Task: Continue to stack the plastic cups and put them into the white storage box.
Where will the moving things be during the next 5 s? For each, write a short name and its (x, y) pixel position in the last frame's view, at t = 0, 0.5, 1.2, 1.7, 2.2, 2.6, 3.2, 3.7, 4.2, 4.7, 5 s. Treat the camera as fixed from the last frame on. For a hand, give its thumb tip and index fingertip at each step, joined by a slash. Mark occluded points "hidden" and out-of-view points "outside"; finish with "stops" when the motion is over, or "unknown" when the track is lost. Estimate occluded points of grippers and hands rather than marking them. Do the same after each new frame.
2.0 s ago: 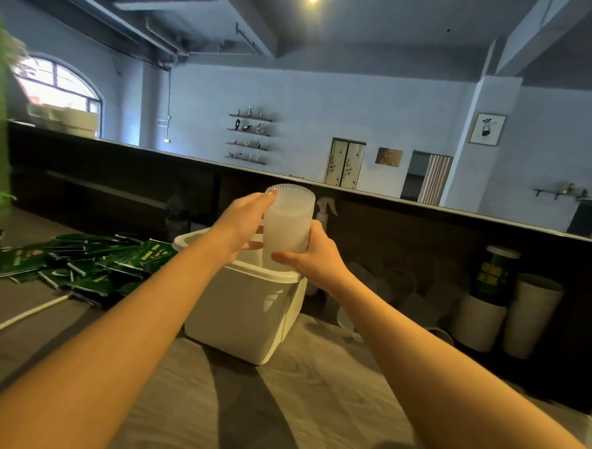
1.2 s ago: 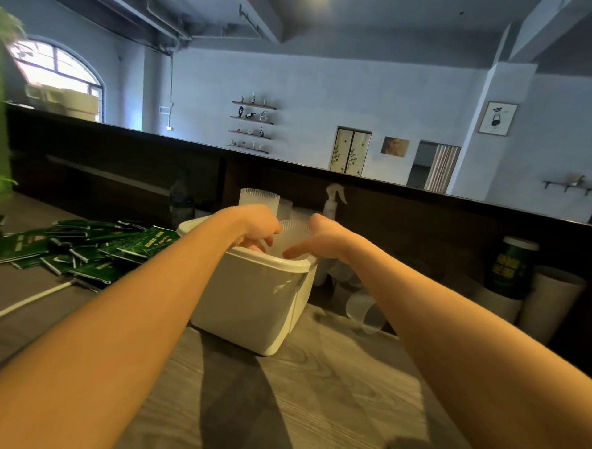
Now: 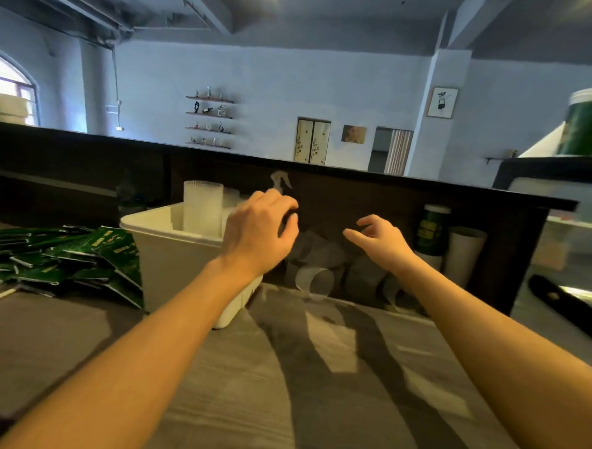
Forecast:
ribbed translucent plastic cup: (400, 293) (400, 293) (392, 285) (397, 305) (375, 302) (378, 308) (378, 309) (380, 297) (381, 297) (368, 308) (358, 315)
ribbed translucent plastic cup: (314, 280) (314, 280) (314, 280) (325, 283) (343, 270) (361, 285) (364, 299) hidden hidden hidden hidden
ribbed translucent plastic cup: hidden hidden hidden hidden hidden (323, 252) (323, 252) (323, 252) (331, 253) (352, 300) (348, 311)
left hand: (294, 215)/(295, 207) (327, 298)/(321, 263) (303, 297)/(316, 257) (330, 297)/(323, 259) (349, 275)/(330, 251) (366, 294)/(352, 266) (374, 309)/(363, 282) (315, 269)/(310, 237) (335, 264)/(323, 237) (356, 296)/(348, 269) (361, 304)/(350, 273)
right hand: (343, 228)/(357, 220) (382, 301)/(423, 283) (377, 292)/(411, 274) (380, 304)/(415, 279) (356, 312)/(383, 275) (355, 308)/(377, 286) (355, 312)/(372, 286) (361, 305)/(382, 283) (359, 305)/(380, 281) (344, 324)/(361, 282) (339, 335)/(349, 287)

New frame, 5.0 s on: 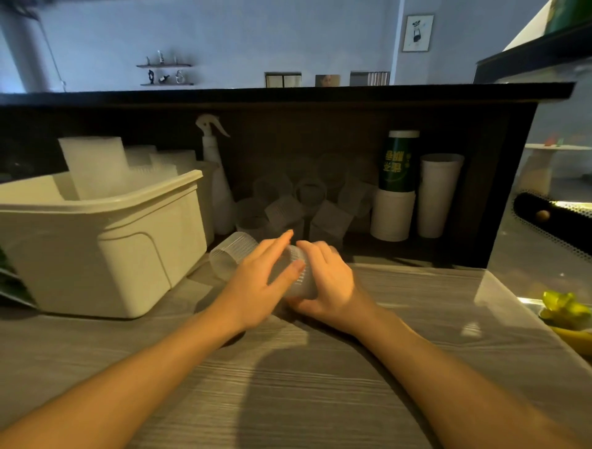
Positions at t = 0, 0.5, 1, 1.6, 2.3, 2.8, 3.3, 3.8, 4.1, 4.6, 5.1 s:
ribbed translucent plastic cup: (301, 274) (309, 262) (312, 262) (299, 265) (311, 263) (329, 250) (398, 241) (395, 240) (389, 241) (357, 252) (350, 269)
ribbed translucent plastic cup: (232, 256) (244, 252) (255, 237) (268, 231) (294, 242) hidden hidden hidden hidden hidden hidden
ribbed translucent plastic cup: (330, 222) (330, 222) (330, 222) (330, 222) (330, 222) (330, 222) (330, 222) (334, 219) (326, 211) (325, 235) (339, 260)
left hand: (301, 259)/(293, 225) (257, 260)/(224, 223) (262, 235)/(245, 209) (256, 216)/(249, 213) (292, 246)/(272, 217) (300, 259)/(298, 237) (333, 230)/(307, 220) (329, 235)/(323, 238) (334, 216)/(308, 206) (322, 223)/(312, 211) (361, 256)/(340, 230)
right hand: (286, 300)/(296, 241) (297, 286)/(314, 232) (300, 286)/(318, 233) (284, 286)/(303, 237) (289, 275)/(314, 236) (309, 264)/(334, 234) (376, 246)/(407, 229) (372, 244)/(407, 230) (366, 247)/(403, 229) (342, 272)/(366, 223) (330, 292)/(350, 232)

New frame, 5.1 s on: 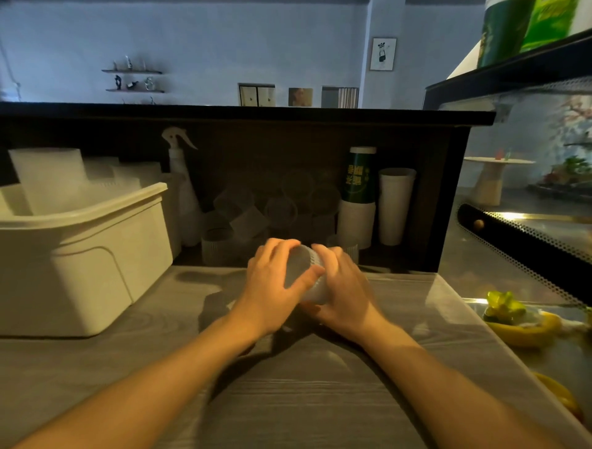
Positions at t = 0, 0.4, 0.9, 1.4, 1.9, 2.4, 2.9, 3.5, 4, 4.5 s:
ribbed translucent plastic cup: (313, 278) (348, 255) (337, 260) (319, 274) (315, 269) (400, 249) (396, 248) (334, 261) (312, 277) (318, 259)
ribbed translucent plastic cup: (286, 268) (286, 268) (271, 259) (292, 273) hidden hidden hidden hidden hidden hidden
ribbed translucent plastic cup: (344, 248) (344, 248) (344, 248) (344, 248) (344, 248) (344, 248) (344, 249) (297, 247) hidden hidden
left hand: (319, 266)/(302, 241) (288, 262)/(256, 232) (282, 254)/(261, 237) (291, 253)/(285, 245) (293, 248)/(282, 225) (328, 260)/(308, 242) (351, 254)/(325, 249) (291, 231)/(279, 232) (308, 247)/(298, 230) (257, 217)/(230, 202)
right hand: (293, 301)/(312, 243) (328, 270)/(366, 238) (321, 278)/(353, 240) (305, 296)/(319, 241) (302, 295)/(319, 240) (375, 256)/(415, 246) (373, 255)/(413, 243) (324, 286)/(347, 241) (303, 306)/(314, 247) (306, 283)/(330, 242)

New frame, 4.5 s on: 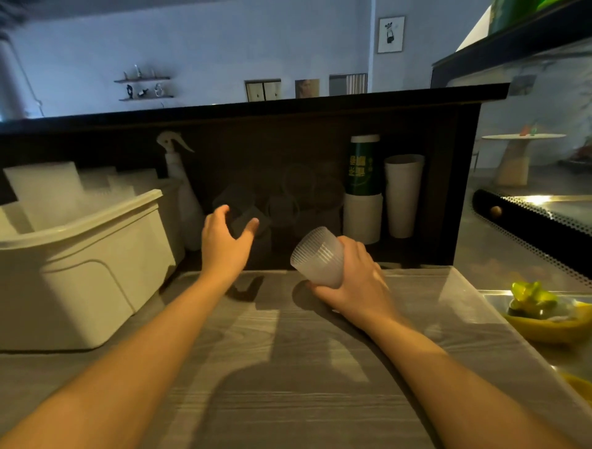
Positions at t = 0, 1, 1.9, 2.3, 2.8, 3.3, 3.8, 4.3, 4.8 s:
ribbed translucent plastic cup: (319, 257) (316, 256) (332, 246) (357, 240) (351, 245) (347, 250) (345, 246) (341, 246) (340, 246)
ribbed translucent plastic cup: hidden hidden (306, 252) (306, 252) (287, 226) (322, 223) hidden hidden hidden
left hand: (254, 218)/(226, 204) (240, 211)/(224, 192) (286, 240)/(277, 222) (323, 247)/(286, 227) (290, 214)/(275, 221) (322, 217)/(311, 204) (326, 222)/(318, 201) (254, 236)/(226, 242) (258, 235)/(240, 243)
right hand: (307, 284)/(330, 239) (302, 283)/(328, 235) (317, 271)/(346, 230) (340, 258)/(378, 230) (337, 265)/(371, 229) (331, 270)/(362, 231) (328, 270)/(360, 232) (324, 268)/(356, 235) (323, 269)/(355, 235)

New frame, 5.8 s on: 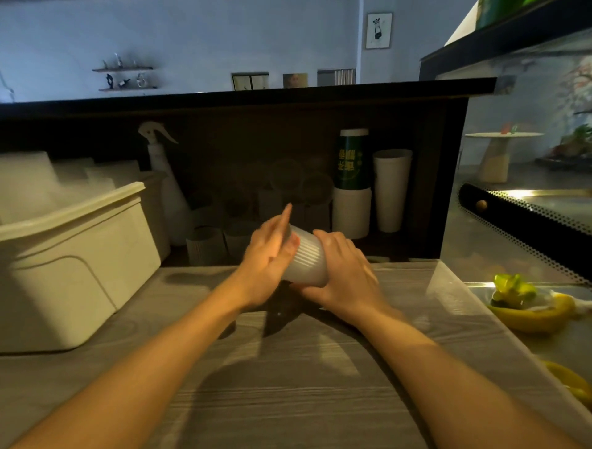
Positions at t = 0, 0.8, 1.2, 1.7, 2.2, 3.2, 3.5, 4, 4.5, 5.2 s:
ribbed translucent plastic cup: (307, 259) (308, 248) (307, 248) (297, 263) (298, 252) (311, 243) (303, 248) (294, 261) (303, 246) (305, 243)
ribbed translucent plastic cup: (206, 246) (205, 242) (202, 235) (260, 260) hidden hidden hidden hidden hidden hidden
ribbed translucent plastic cup: (240, 241) (240, 241) (240, 241) (240, 241) (240, 241) (240, 237) (224, 234) (272, 257) hidden hidden
left hand: (298, 237)/(292, 203) (214, 248)/(183, 244) (210, 222)/(186, 218) (261, 232)/(259, 228) (257, 236)/(240, 223) (247, 225)/(216, 223) (225, 222)/(199, 209) (270, 253)/(259, 226) (208, 223)/(176, 218) (206, 233)/(185, 237)
right hand: (294, 286)/(311, 229) (298, 276)/(321, 229) (298, 276)/(322, 229) (288, 291)/(300, 231) (293, 282)/(312, 229) (300, 269)/(328, 229) (297, 276)/(322, 226) (284, 293)/(303, 235) (294, 276)/(321, 228) (296, 274)/(321, 229)

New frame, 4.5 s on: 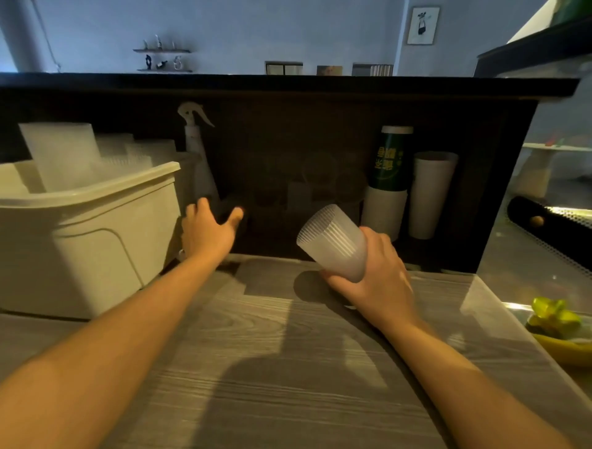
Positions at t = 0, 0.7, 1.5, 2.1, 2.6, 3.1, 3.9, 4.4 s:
ribbed translucent plastic cup: (334, 243) (337, 241) (325, 251) (342, 238) (402, 229) (398, 229) (395, 228) (373, 232)
ribbed translucent plastic cup: (228, 213) (233, 213) (283, 218) hidden hidden hidden hidden hidden
ribbed translucent plastic cup: hidden hidden hidden (321, 163) hidden hidden (337, 181) (328, 183)
left hand: (238, 209)/(207, 201) (233, 219)/(213, 220) (292, 219)/(279, 210) (309, 229)/(293, 205) (335, 201)/(331, 160) (347, 198)/(353, 163) (336, 205)/(334, 176) (323, 180)/(317, 176)
right hand: (322, 274)/(355, 227) (324, 271)/(355, 228) (315, 279)/(346, 227) (327, 268)/(363, 226) (378, 246)/(428, 230) (375, 244)/(424, 226) (372, 244)/(423, 226) (359, 256)/(400, 222)

